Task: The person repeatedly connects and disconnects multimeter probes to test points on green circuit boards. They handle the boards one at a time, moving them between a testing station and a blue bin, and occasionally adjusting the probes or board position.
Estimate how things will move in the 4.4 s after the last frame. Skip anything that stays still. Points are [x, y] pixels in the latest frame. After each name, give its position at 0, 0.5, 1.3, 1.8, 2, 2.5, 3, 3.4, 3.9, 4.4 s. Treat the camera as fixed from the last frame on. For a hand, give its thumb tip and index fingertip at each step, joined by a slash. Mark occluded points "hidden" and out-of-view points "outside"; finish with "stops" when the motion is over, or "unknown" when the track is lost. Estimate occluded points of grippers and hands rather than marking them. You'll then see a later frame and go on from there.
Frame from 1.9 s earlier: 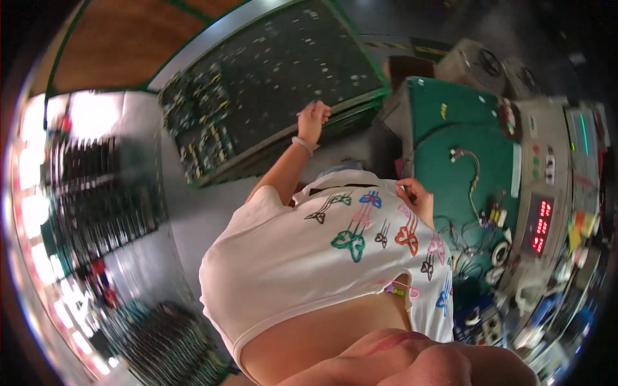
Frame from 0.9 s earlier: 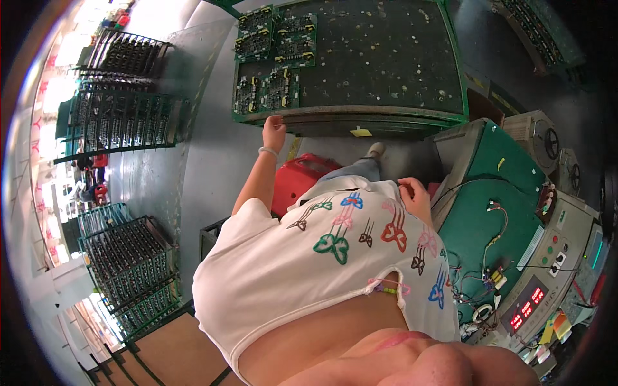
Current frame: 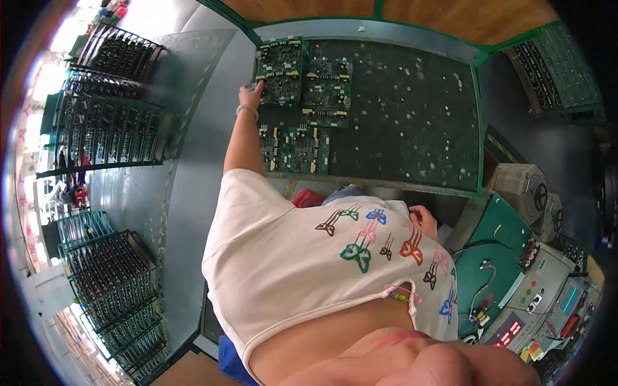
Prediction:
green circuit board: [280, 72] [282, 71] [288, 68] [441, 131] [460, 151] [461, 158] stops
left hand: [264, 83]/[248, 86] [266, 78]/[259, 82] [269, 61]/[269, 70] [418, 124]/[408, 118] [443, 147]/[432, 142] [428, 163]/[429, 146] [289, 138]/[280, 125] [276, 87]/[260, 83] [271, 79]/[264, 83] [273, 73]/[277, 75]
right hand: [413, 214]/[412, 209] [401, 198]/[401, 193] [402, 202]/[401, 199] [410, 227]/[411, 222] [411, 242]/[413, 237] [414, 240]/[415, 236] [397, 197]/[396, 191] [400, 202]/[400, 196] [403, 207]/[404, 202] [402, 207]/[403, 203]

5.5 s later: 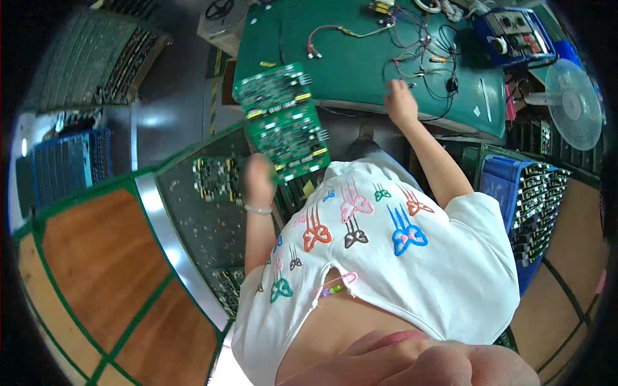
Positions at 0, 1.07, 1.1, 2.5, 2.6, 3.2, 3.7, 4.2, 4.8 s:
green circuit board: [282, 121] [302, 98] [302, 96] [298, 103] stops
red lead with white connectors: [312, 48] [312, 48] [312, 48] [256, 85] [254, 82] [277, 60] [281, 61] stops
purple wire connector: [398, 69] [350, 78] [348, 75] [329, 55] [325, 55] hidden hidden hidden hidden
left hand: [265, 156]/[270, 149] [281, 120]/[286, 121] [281, 118]/[286, 119] [254, 82]/[253, 79] [252, 80]/[254, 75] [286, 62]/[279, 58] stops
right hand: [389, 95]/[389, 85] [347, 88]/[351, 85] [347, 88]/[351, 85] [329, 61]/[330, 57] [328, 61]/[329, 63] [344, 102]/[345, 96] [345, 128]/[344, 122] stops

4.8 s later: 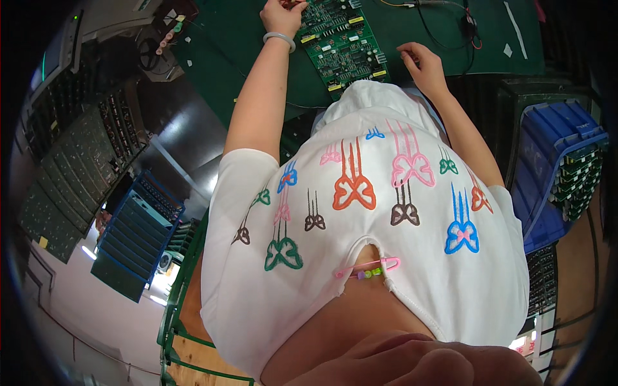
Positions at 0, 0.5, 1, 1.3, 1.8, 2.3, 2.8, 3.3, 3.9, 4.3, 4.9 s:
red lead with white connectors: [293, 4] [288, 7] [288, 4] [290, 3] [291, 4] [291, 3] [288, 4] [286, 2] outside stops
yellow wire with clip: hidden hidden hidden hidden hidden hidden [407, 5] [407, 5] [407, 5] [407, 5] [344, 61]
left hand: [302, 2]/[292, 2] [285, 13]/[282, 8] [286, 8]/[281, 5] [285, 9]/[283, 5] [288, 7]/[283, 5] [287, 6]/[283, 5] [294, 9]/[286, 6] [295, 14]/[285, 6] [292, 53]/[287, 43] [390, 6]/outside [337, 47]/[335, 38]
right hand: [404, 54]/[401, 48] [403, 54]/[400, 47] [399, 56]/[397, 50] [400, 57]/[398, 51] [400, 57]/[397, 51] [401, 57]/[398, 51] [409, 49]/[407, 43] [470, 29]/[481, 22] [466, 16]/[477, 13] outside [437, 5]/[453, 2]

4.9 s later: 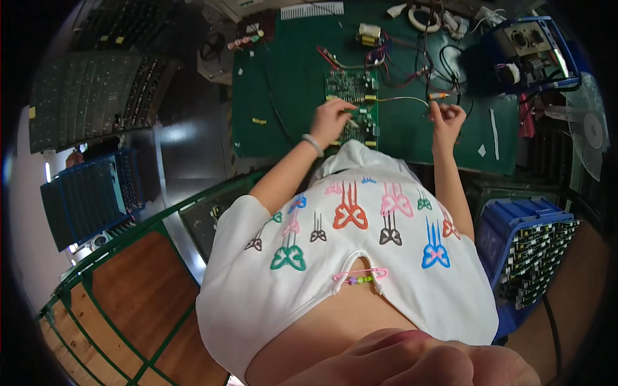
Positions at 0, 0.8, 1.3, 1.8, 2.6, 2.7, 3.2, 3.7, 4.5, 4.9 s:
black test probe: [434, 104] [365, 117] [364, 118] [362, 120] [370, 116] [369, 115] [368, 116] [367, 117] [392, 118] [385, 119]
yellow wire with clip: [351, 120] [322, 115] [327, 113] [329, 114] [329, 115] [329, 115] [331, 115] [332, 115] [346, 111] [348, 111]
left hand: [349, 113]/[351, 106] [327, 117]/[322, 116] [332, 114]/[328, 114] [333, 115]/[330, 116] [334, 113]/[330, 116] [334, 114]/[330, 117] [337, 113]/[333, 116] [338, 114]/[334, 118] [352, 112]/[347, 113] [354, 113]/[350, 113]
right hand: [432, 103]/[446, 103] [352, 116]/[354, 111] [351, 117]/[352, 112] [353, 118]/[355, 114] [356, 114]/[358, 110] [356, 114]/[357, 111] [355, 116]/[357, 112] [355, 115]/[357, 112] [377, 115]/[379, 112] [373, 118]/[375, 115]

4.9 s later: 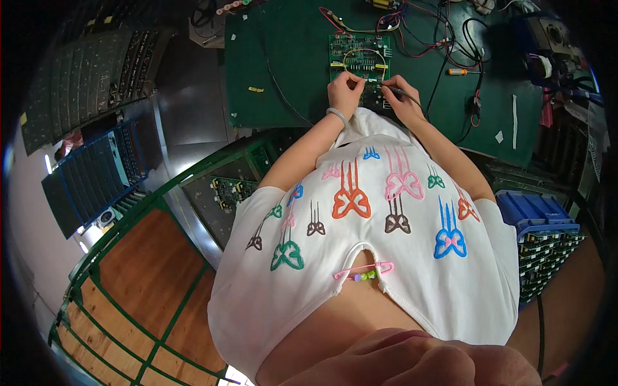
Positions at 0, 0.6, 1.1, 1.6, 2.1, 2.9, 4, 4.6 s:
black test probe: [398, 91] [399, 92] [395, 91] [405, 90] [404, 90] [405, 89] [448, 97] [448, 97]
yellow wire with clip: [356, 80] [359, 83] [356, 82] [362, 80] [365, 81] [364, 80] [428, 92] [428, 92]
left hand: [363, 80]/[359, 81] [364, 81]/[359, 82] [365, 81]/[360, 82] [367, 78]/[362, 79] [369, 81]/[365, 82] [371, 80]/[366, 80] [332, 85]/[332, 80] [356, 35]/[351, 30]
right hand: [384, 89]/[386, 85] [384, 89]/[387, 86] [383, 88]/[386, 85] [391, 84]/[391, 82] [389, 86]/[389, 84] [392, 82]/[393, 81] [469, 101]/[484, 101] [379, 35]/[384, 30]

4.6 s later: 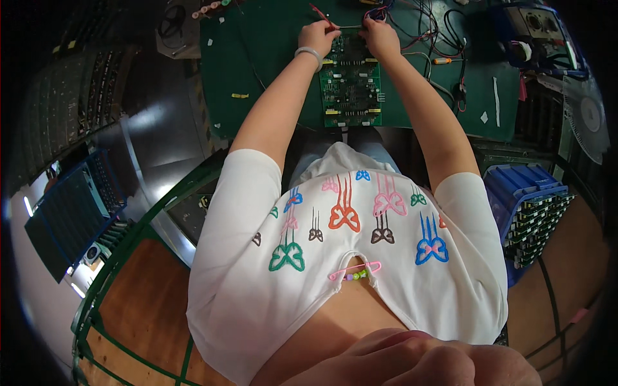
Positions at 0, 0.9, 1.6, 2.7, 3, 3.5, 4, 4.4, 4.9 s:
red lead with white connectors: [323, 19] [327, 67] [333, 70] [326, 74] [325, 73] [325, 72] [325, 71] [323, 73] [328, 72]
purple wire connector: [372, 18] [375, 72] [370, 71] [376, 77] stops
left hand: [339, 31]/[333, 27] [336, 73]/[331, 70] [340, 76]/[338, 71] [334, 78]/[332, 73] [323, 75]/[320, 70] [322, 75]/[319, 71] [324, 78]/[322, 73] [324, 78]/[319, 74] [400, 94]/[396, 80]
right hand: [361, 31]/[366, 25] [376, 77]/[376, 70] [372, 77]/[372, 71] [377, 81]/[377, 71] [388, 107]/[389, 101] [385, 117]/[384, 112] [387, 115]/[387, 110] [454, 94]/[464, 94] [454, 79]/[465, 81]

